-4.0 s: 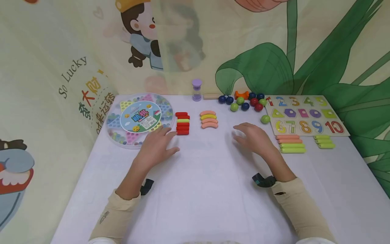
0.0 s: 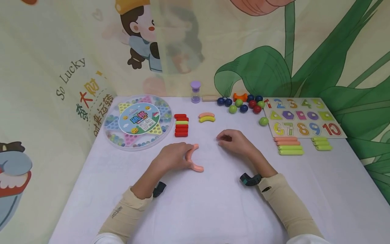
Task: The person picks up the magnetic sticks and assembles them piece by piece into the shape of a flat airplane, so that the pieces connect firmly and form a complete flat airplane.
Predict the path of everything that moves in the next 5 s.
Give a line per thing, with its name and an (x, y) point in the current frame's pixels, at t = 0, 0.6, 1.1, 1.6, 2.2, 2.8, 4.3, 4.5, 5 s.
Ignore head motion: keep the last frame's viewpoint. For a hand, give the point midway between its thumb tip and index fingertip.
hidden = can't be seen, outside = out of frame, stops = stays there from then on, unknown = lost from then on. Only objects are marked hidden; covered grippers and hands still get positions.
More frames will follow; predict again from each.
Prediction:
short red magnetic stick: (181, 135) (181, 135) (180, 134) (207, 142) (204, 143) stops
short red magnetic stick: (181, 131) (181, 131) (181, 131) (181, 131) (181, 131) (181, 131) (220, 154) (213, 166) (211, 166)
right hand: (217, 141) (208, 133) (182, 135) (209, 143) (201, 145) (200, 148) (221, 155) (213, 167) (204, 166)

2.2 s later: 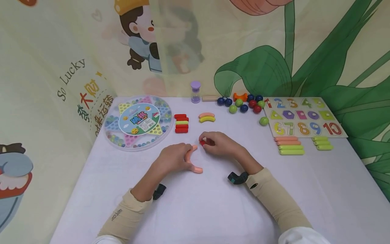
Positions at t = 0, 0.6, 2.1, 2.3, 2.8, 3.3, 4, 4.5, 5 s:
short red magnetic stick: (182, 131) (182, 131) (220, 154) (213, 166) (212, 166) (208, 169) stops
left hand: (191, 164) (191, 165) (192, 165) (192, 165) (191, 165) (191, 165) (191, 163) (194, 153) (200, 150)
right hand: (201, 145) (200, 148) (221, 155) (213, 167) (205, 166) (209, 172) (198, 174) (239, 120) (247, 127)

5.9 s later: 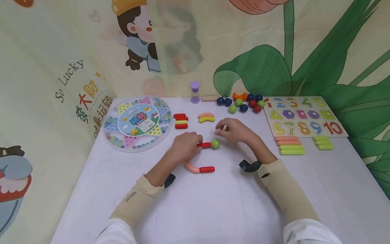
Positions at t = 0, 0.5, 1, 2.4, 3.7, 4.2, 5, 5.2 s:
short red magnetic stick: (205, 145) (204, 146) (204, 146) (203, 145) (196, 142) stops
short red magnetic stick: (207, 169) (208, 171) (206, 168) (205, 170) (198, 166) stops
short red magnetic stick: (181, 127) (181, 127) (181, 127) (181, 127) (181, 127) (181, 132) (214, 140) (211, 131)
green magnetic ball: (215, 144) (215, 144) (215, 144) (212, 145) (207, 142) stops
green magnetic ball: (232, 109) (231, 112) (231, 145) (216, 169) (210, 165) (210, 166) stops
left hand: (201, 149) (201, 174) (199, 171) (206, 165) (196, 169) stops
right hand: (215, 132) (229, 112) (225, 148) (224, 151) (201, 127) (183, 132) (207, 134) (207, 127)

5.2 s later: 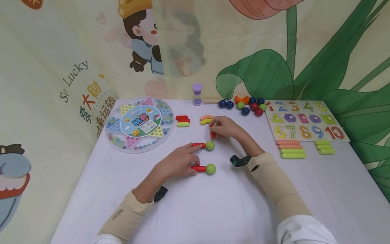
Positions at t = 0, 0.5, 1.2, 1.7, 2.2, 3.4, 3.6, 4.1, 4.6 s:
short red magnetic stick: (213, 134) (206, 140) (210, 137) stops
short lime green magnetic stick: (183, 125) (183, 125) (183, 125) (183, 125) (180, 131) (214, 186) (213, 187) stops
left hand: (198, 171) (198, 171) (198, 172) (196, 173) (195, 174) (195, 174) (195, 174) (195, 176) (205, 150)
right hand: (209, 129) (205, 134) (208, 130) (194, 126) (182, 133) (208, 172) (207, 173) (207, 173) (242, 116)

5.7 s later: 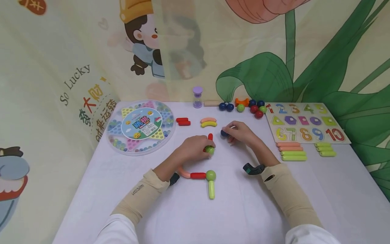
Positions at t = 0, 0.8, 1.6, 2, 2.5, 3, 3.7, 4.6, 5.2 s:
dark blue magnetic ball: (225, 134) (212, 131) (210, 128) (209, 129) (212, 131) stops
dark blue magnetic ball: (230, 107) (230, 107) (230, 107) (230, 107) (229, 107) (231, 117) (230, 184) (212, 204) (212, 205)
left hand: (211, 154) (212, 155) (211, 155) (211, 155) (211, 155) (209, 152) (212, 180) (211, 178) (212, 175)
right hand: (223, 129) (211, 127) (209, 125) (211, 124) (228, 108) (227, 118) (229, 187) (210, 212) (210, 210)

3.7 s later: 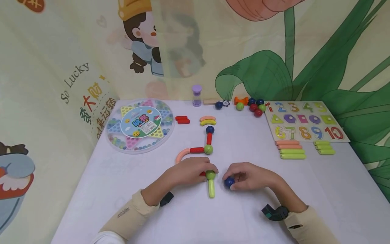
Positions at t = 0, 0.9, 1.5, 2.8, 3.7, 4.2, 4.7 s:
pink curved magnetic stick: (208, 117) (208, 117) (208, 117) (208, 117) (208, 117) (206, 115) (226, 133)
yellow curved magnetic stick: (208, 122) (208, 122) (208, 122) (220, 125) (218, 123) stops
short lime green magnetic stick: (211, 188) (211, 181) (211, 187) stops
dark blue magnetic ball: (229, 182) (210, 202) stops
left hand: (211, 178) (210, 176) (210, 173) (210, 155) (210, 149) (209, 150) (215, 169)
right hand: (227, 185) (209, 209) (208, 208) (221, 125) (218, 119) (206, 115) (225, 129)

